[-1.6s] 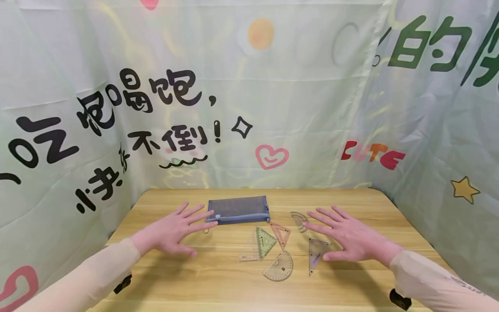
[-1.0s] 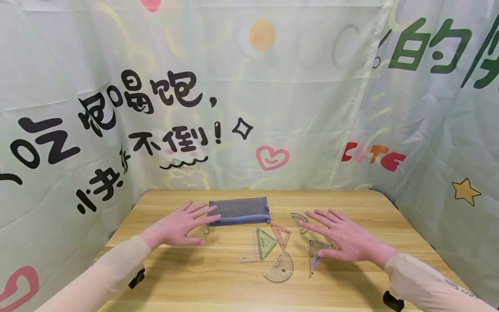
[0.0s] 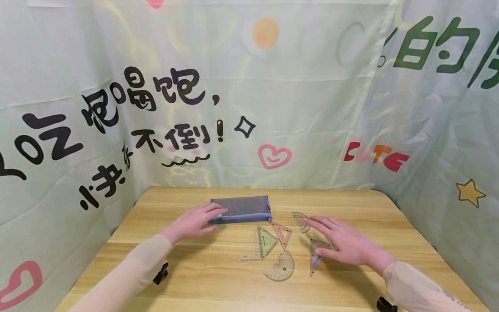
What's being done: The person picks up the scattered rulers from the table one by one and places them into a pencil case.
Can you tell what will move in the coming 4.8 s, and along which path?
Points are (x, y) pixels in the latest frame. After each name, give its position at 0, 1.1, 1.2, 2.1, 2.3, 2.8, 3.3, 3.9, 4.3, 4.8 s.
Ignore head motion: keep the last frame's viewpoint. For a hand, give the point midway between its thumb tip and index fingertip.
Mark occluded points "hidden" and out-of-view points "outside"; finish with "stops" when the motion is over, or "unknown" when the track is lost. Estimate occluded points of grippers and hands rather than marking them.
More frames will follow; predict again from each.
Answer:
blue mesh pencil case: (241, 209) (241, 209) (241, 209) (241, 209) (240, 208) (238, 207) (233, 208) (229, 211) (225, 214) (220, 219)
left hand: (226, 220) (226, 220) (226, 219) (224, 220) (223, 220) (221, 221) (220, 223) (218, 226) (216, 230) (214, 235)
right hand: (315, 236) (317, 241) (318, 241) (321, 243) stops

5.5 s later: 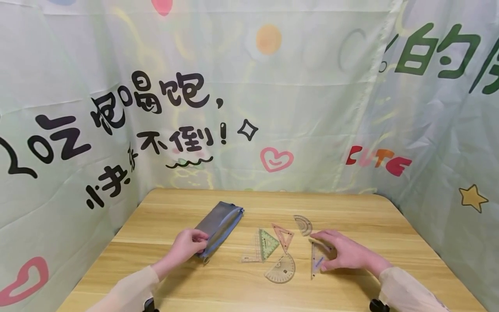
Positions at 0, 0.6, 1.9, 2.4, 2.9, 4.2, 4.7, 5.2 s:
blue mesh pencil case: (217, 228) (209, 232) (205, 239) (206, 239) (204, 241) (198, 244) stops
left hand: (210, 244) (207, 248) (203, 253) (202, 252) (198, 254) (191, 253) stops

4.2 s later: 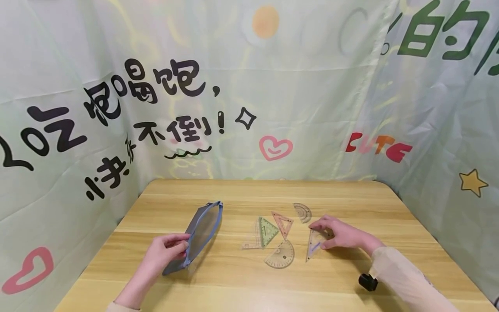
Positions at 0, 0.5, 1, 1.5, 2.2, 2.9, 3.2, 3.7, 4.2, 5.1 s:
blue mesh pencil case: (198, 234) (197, 233) (198, 234) (198, 234) (199, 234) (199, 234) (199, 235) (202, 236) (205, 235) (208, 235)
clear purple triangle ruler: (315, 241) (315, 240) (316, 243) (316, 243) (314, 241) (312, 242) (313, 243) (315, 243) (314, 233) (296, 214)
left hand: (191, 242) (192, 240) (193, 241) (192, 240) (192, 241) (192, 241) (193, 242) (197, 243) (201, 242) (203, 241)
right hand: (319, 239) (319, 239) (322, 241) (323, 241) (320, 238) (321, 236) (322, 236) (328, 234) (326, 228) (308, 208)

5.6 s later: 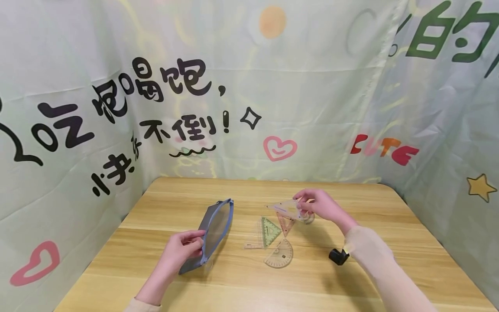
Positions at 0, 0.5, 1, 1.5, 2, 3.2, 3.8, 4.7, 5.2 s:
clear purple triangle ruler: (287, 209) (276, 207) (263, 207) (253, 208) (244, 209) (231, 218) (227, 223) hidden hidden
right hand: (300, 204) (290, 202) (277, 202) (266, 203) (257, 205) (243, 216) (240, 218) (241, 216) (246, 213)

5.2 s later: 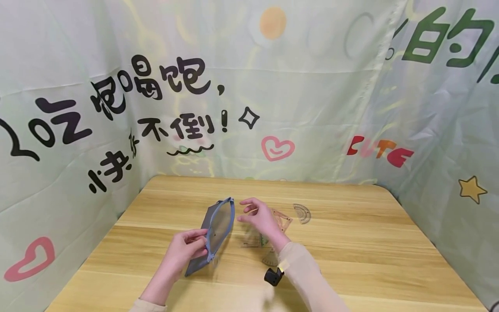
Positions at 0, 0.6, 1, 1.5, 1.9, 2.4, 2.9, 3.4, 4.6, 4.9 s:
right hand: (243, 212) (247, 208) (256, 205) (268, 202) (276, 200) (284, 201) (294, 201) (299, 203) (304, 211) (303, 212)

